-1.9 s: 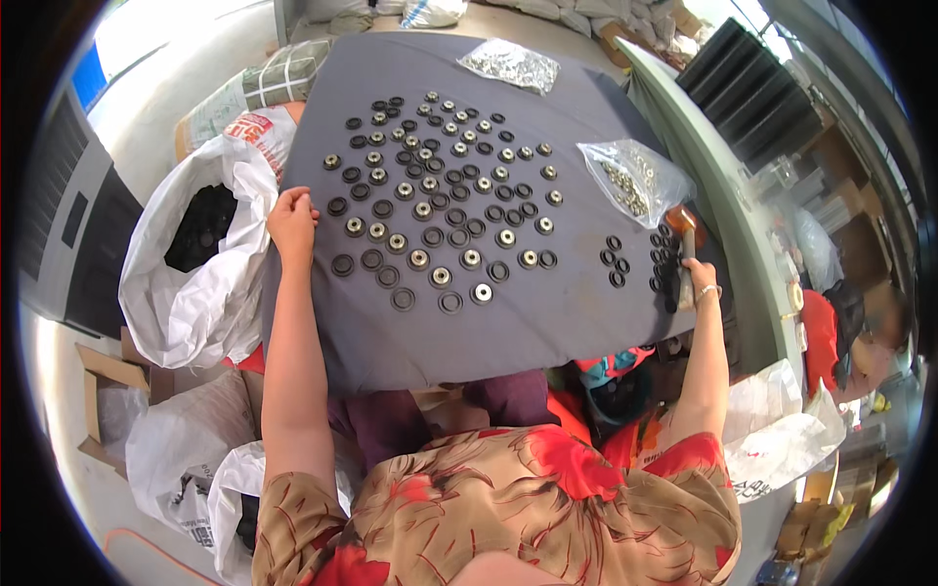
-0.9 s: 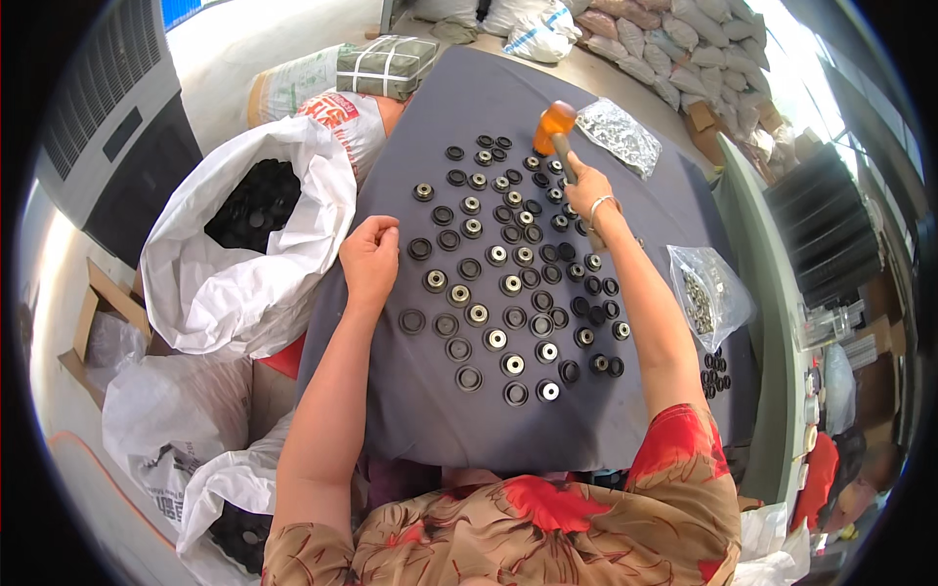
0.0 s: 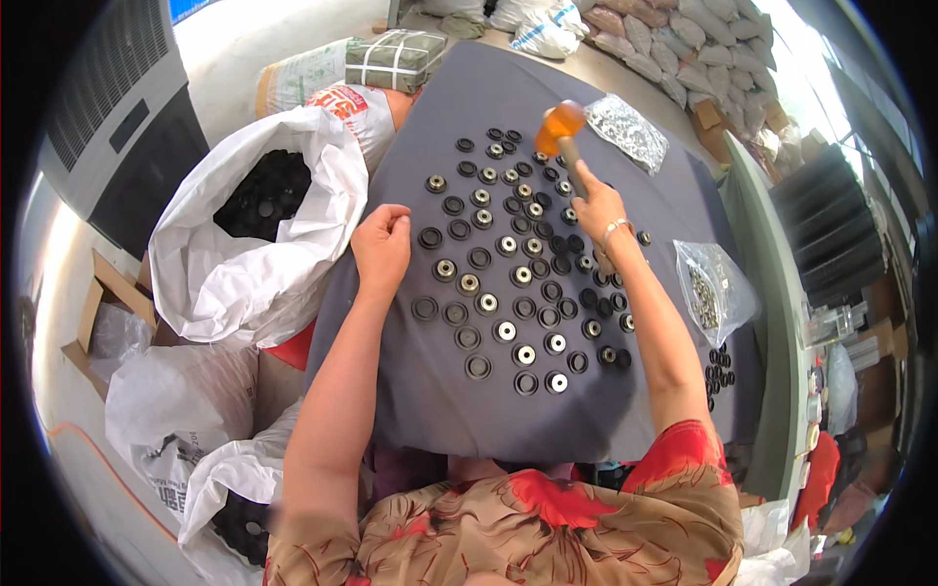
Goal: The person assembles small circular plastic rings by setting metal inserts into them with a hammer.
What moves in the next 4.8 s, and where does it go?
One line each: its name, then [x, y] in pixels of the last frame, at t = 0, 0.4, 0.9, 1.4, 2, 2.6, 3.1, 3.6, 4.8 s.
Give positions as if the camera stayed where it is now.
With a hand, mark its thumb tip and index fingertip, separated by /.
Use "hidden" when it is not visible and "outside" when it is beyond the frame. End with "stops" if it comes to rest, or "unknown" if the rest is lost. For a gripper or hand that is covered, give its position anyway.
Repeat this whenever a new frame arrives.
orange-headed mallet: [570, 154] [584, 166] [579, 153] [539, 150] [536, 162] [470, 182] [512, 200] [514, 223] [592, 231]
right hand: [579, 201]/[583, 160] [593, 204]/[592, 165] [586, 196]/[588, 157] [551, 198]/[552, 155] [551, 232]/[552, 182] [505, 245]/[490, 197] [536, 260]/[528, 209] [539, 291]/[530, 235] [599, 309]/[604, 254]

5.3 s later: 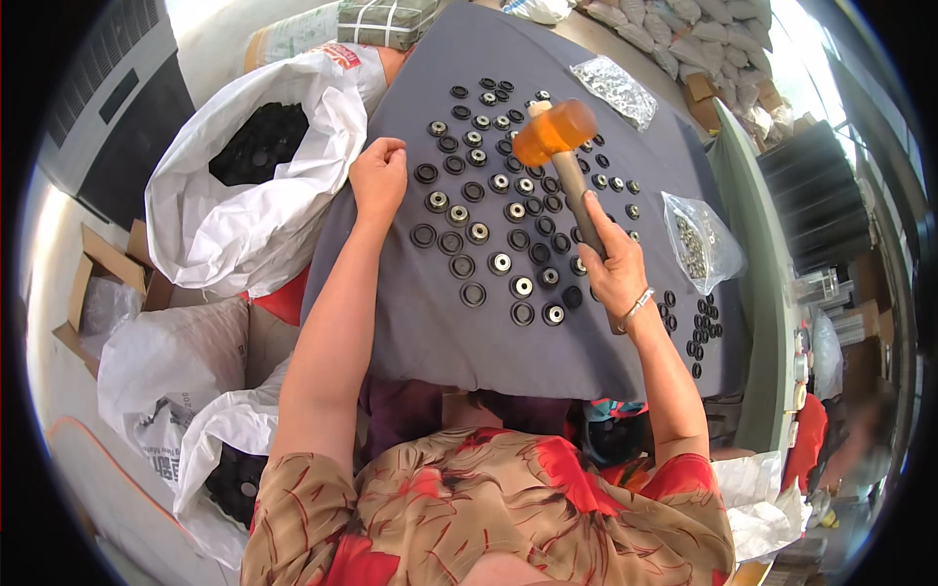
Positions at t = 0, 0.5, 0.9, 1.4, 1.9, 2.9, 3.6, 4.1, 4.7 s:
orange-headed mallet: [569, 173] [540, 199] [511, 214] [541, 214] [624, 221] [550, 262] [608, 290] [604, 332] [615, 282]
right hand: [577, 253]/[582, 198] [567, 280]/[566, 220] [541, 289]/[537, 227] [560, 301]/[560, 240] [610, 283]/[640, 218] [565, 314]/[570, 256] [603, 339]/[613, 284] [608, 379]/[619, 328] [619, 316]/[625, 269]

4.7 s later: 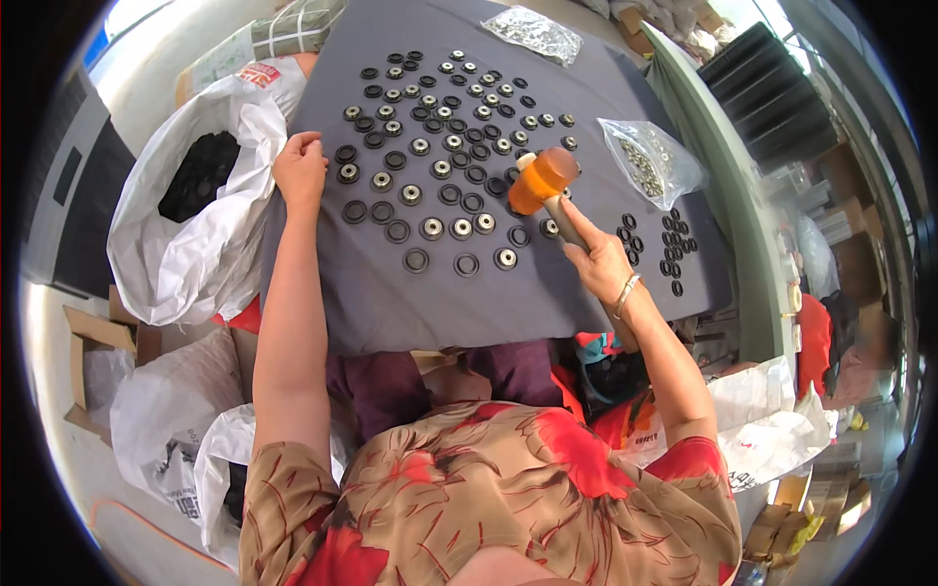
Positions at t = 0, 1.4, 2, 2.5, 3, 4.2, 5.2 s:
orange-headed mallet: [558, 211] [604, 181] [598, 147] [593, 126] [574, 123] [541, 155] [519, 101]
right hand: [572, 244]/[564, 195] [606, 207]/[607, 166] [600, 166]/[597, 131] [595, 141]/[594, 109] [574, 141]/[572, 106] [551, 185]/[542, 139] [525, 119]/[517, 83]

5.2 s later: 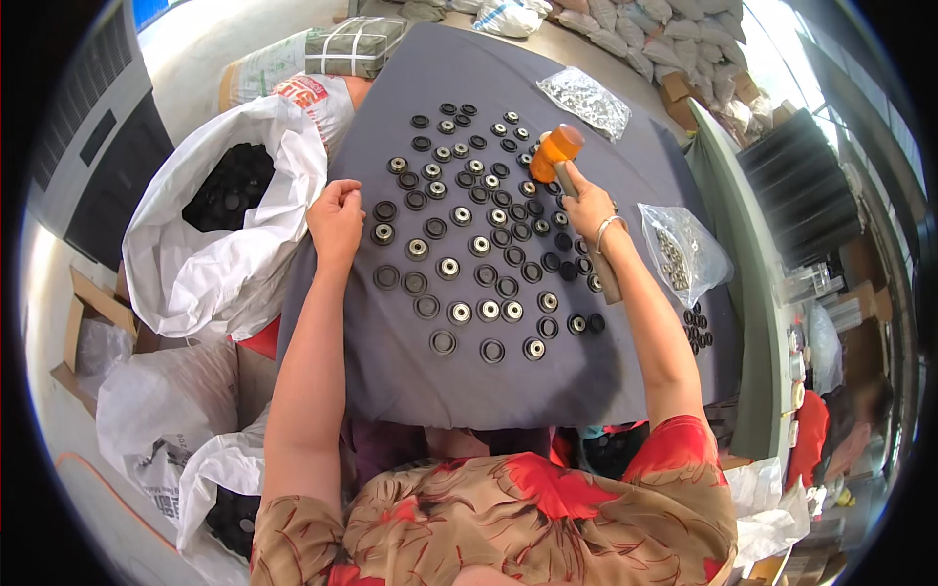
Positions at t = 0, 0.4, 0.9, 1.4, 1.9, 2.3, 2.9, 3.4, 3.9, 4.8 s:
orange-headed mallet: [566, 177] [581, 169] [563, 156] [557, 158] [558, 158] [559, 205] [585, 224] [563, 332] [634, 339] [705, 337]
right hand: [569, 198]/[567, 158] [586, 188]/[580, 153] [567, 169]/[563, 134] [561, 180]/[558, 142] [563, 184]/[561, 143] [570, 245]/[569, 183] [590, 270]/[595, 208] [572, 367]/[570, 313] [621, 374]/[647, 327] [671, 325]/[680, 313]

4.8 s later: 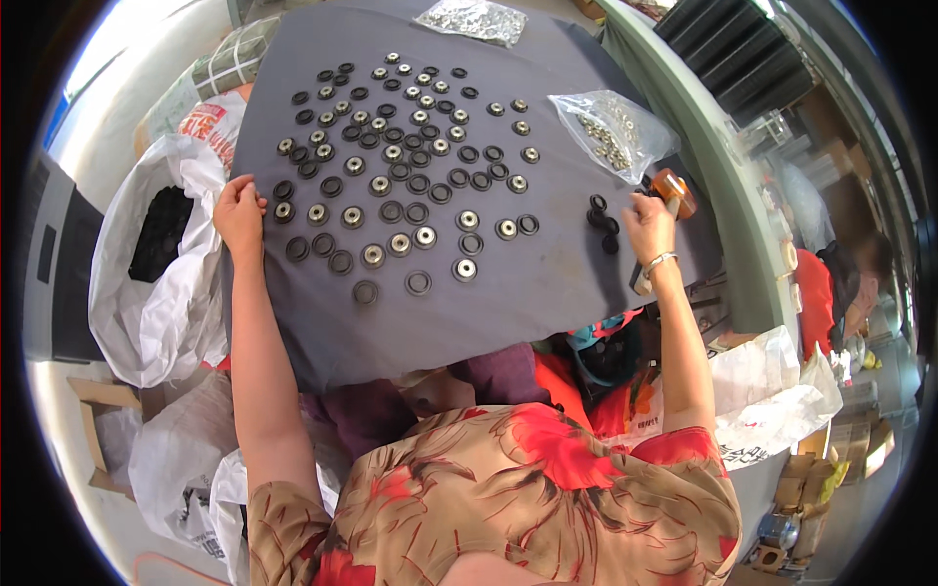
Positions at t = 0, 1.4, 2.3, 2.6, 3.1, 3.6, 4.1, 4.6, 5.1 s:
black plastic ring cap: [419, 281] [419, 281] [419, 281] [419, 281] [419, 281] [421, 279] [436, 286] [450, 298] [466, 292]
right hand: [624, 211]/[631, 196] [606, 239]/[618, 232] [545, 238]/[555, 217] [542, 247]/[540, 223] [519, 235]/[521, 212] [429, 297]/[416, 270] [458, 301]/[437, 281] [466, 320]/[447, 292] [474, 315]/[461, 286]

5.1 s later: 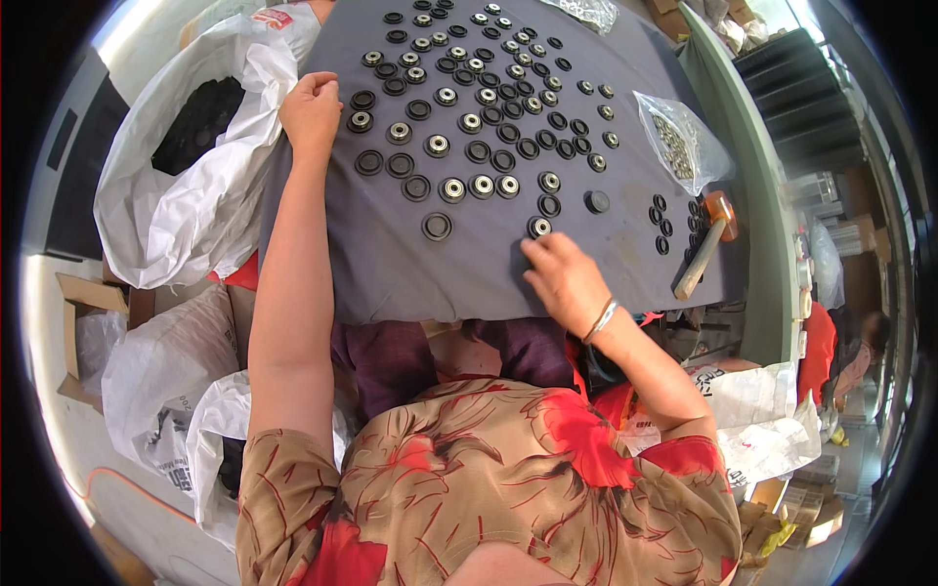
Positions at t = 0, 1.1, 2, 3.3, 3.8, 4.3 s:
black plastic ring cap: [548, 205] [558, 200] [552, 183] [563, 190] stops
black plastic ring cap: [437, 226] [437, 226] [437, 226] [460, 246] [456, 189] [446, 203]
right hand: [531, 276]/[526, 244] [540, 205]/[568, 196] [552, 192]/[550, 170] [465, 260]/[460, 233] [460, 202]/[456, 176] [450, 207]/[463, 181]

